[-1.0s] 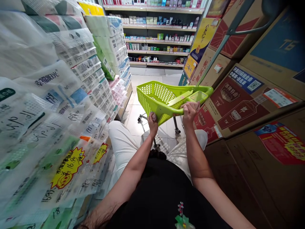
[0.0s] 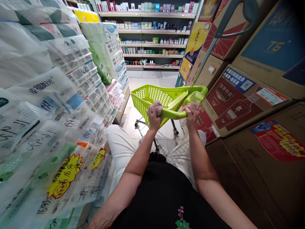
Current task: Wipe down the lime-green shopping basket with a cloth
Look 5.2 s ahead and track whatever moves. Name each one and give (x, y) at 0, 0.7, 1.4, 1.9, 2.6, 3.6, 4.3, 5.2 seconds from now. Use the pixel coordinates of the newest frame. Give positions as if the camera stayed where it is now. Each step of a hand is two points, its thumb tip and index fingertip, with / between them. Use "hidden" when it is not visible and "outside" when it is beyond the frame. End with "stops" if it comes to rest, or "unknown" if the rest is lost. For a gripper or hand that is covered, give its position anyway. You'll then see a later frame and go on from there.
pink cleaning cloth: (157, 107) (161, 109) (154, 108) (154, 108) (163, 116) (151, 114) (154, 117) (170, 116)
left hand: (158, 111)/(161, 107) (158, 115)/(164, 108) (156, 114)/(160, 107) (156, 113)/(160, 107) (164, 119)/(161, 112) (152, 120)/(151, 113) (154, 122)/(156, 118) (168, 120)/(170, 115)

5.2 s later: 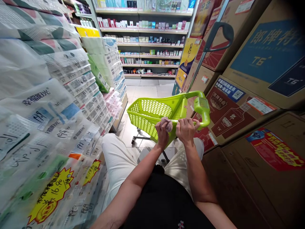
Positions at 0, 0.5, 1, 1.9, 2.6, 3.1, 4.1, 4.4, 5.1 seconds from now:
lime-green shopping cart: (164, 116) (164, 117) (162, 117) (157, 115) (160, 114) (163, 113) stops
pink cleaning cloth: (167, 124) (161, 121) (149, 119) (124, 116) (145, 121) (166, 125) (152, 122) stops
left hand: (165, 129)/(167, 123) (156, 128)/(161, 120) (146, 124)/(150, 117) (129, 121)/(128, 114) (146, 126)/(146, 119) (165, 131)/(167, 122) (152, 125)/(154, 123) unknown
right hand: (179, 123)/(177, 123) (179, 121)/(177, 121) (163, 122)/(163, 121) (154, 122)/(153, 120) (173, 120)/(172, 119) (182, 123)/(180, 119) (188, 126)/(182, 120) (184, 125)/(181, 121) (167, 121)/(167, 120)

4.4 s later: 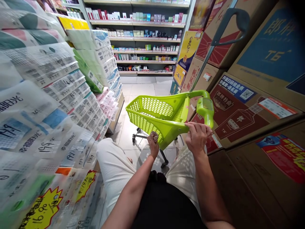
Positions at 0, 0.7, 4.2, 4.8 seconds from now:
right hand: (189, 131)/(184, 126) (168, 126)/(168, 125) (165, 130)/(165, 126) (167, 131)/(168, 129)

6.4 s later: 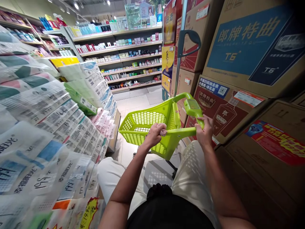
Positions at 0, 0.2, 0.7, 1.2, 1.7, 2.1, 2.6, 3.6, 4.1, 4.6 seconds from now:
lime-green shopping cart: (157, 127) (157, 128) (155, 129) (152, 131) (151, 129) (148, 129) (149, 128) (146, 128) (145, 132) (146, 133)
pink cleaning cloth: (163, 131) (165, 130) (173, 126) (178, 108) (184, 107) (182, 104) (167, 110) (167, 114) (163, 110) (151, 103)
left hand: (159, 135)/(166, 132) (160, 134)/(169, 132) (168, 130)/(177, 126) (177, 113)/(179, 105) (180, 112)/(184, 105) (175, 107)/(180, 103) (166, 110)/(170, 110) (165, 118)/(168, 112) (167, 113)/(163, 107) (153, 108)/(151, 101)
right hand: (197, 124)/(197, 120) (199, 123)/(198, 119) (200, 120)/(202, 114) (198, 120)/(199, 114) (198, 121)/(197, 113) (195, 120)/(193, 113) (195, 120)/(193, 113) (195, 120)/(195, 113) (191, 106)/(194, 103) (183, 104)/(189, 97)

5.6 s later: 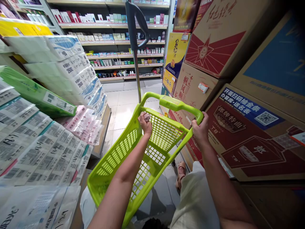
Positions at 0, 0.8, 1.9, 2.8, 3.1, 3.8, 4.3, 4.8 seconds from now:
pink cleaning cloth: (146, 117) hidden (167, 127) (177, 133) (174, 142) (183, 130) (152, 114) (180, 140)
right hand: (193, 122)/(201, 112) (193, 121)/(201, 112) (186, 124)/(178, 126) (195, 126)/(181, 123) (196, 126)/(182, 123) (197, 127)/(182, 123) (195, 127)/(182, 121) (199, 129)/(189, 120)

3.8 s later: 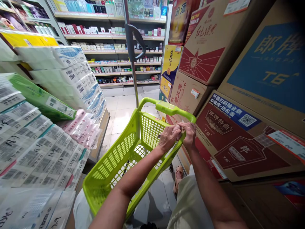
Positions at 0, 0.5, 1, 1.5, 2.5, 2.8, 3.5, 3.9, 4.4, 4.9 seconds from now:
lime-green shopping cart: (134, 158) (135, 159) (137, 155) (139, 159) (145, 162) (145, 158) (145, 158) (144, 156) (147, 151) (149, 147)
pink cleaning cloth: (178, 132) (149, 118) (174, 142) (172, 160) (148, 173) (143, 174) (118, 194) (113, 195) (121, 173) (126, 165)
left hand: (178, 136)/(180, 134) (150, 116)/(153, 117) (171, 146)/(179, 141) (169, 163)/(177, 156) (163, 177)/(166, 168) (142, 190)/(149, 179) (120, 207)/(129, 193) (127, 195)/(132, 184) (127, 177)/(131, 168) (130, 171)/(133, 164)
right hand: (189, 129)/(176, 125) (187, 129)/(176, 124) (190, 131)/(182, 122) (191, 136)/(183, 130) (190, 141)/(185, 140) (188, 138)/(184, 138) (176, 148)/(174, 146) (173, 146)/(172, 145) (170, 143)/(171, 141) (172, 141)/(173, 140)

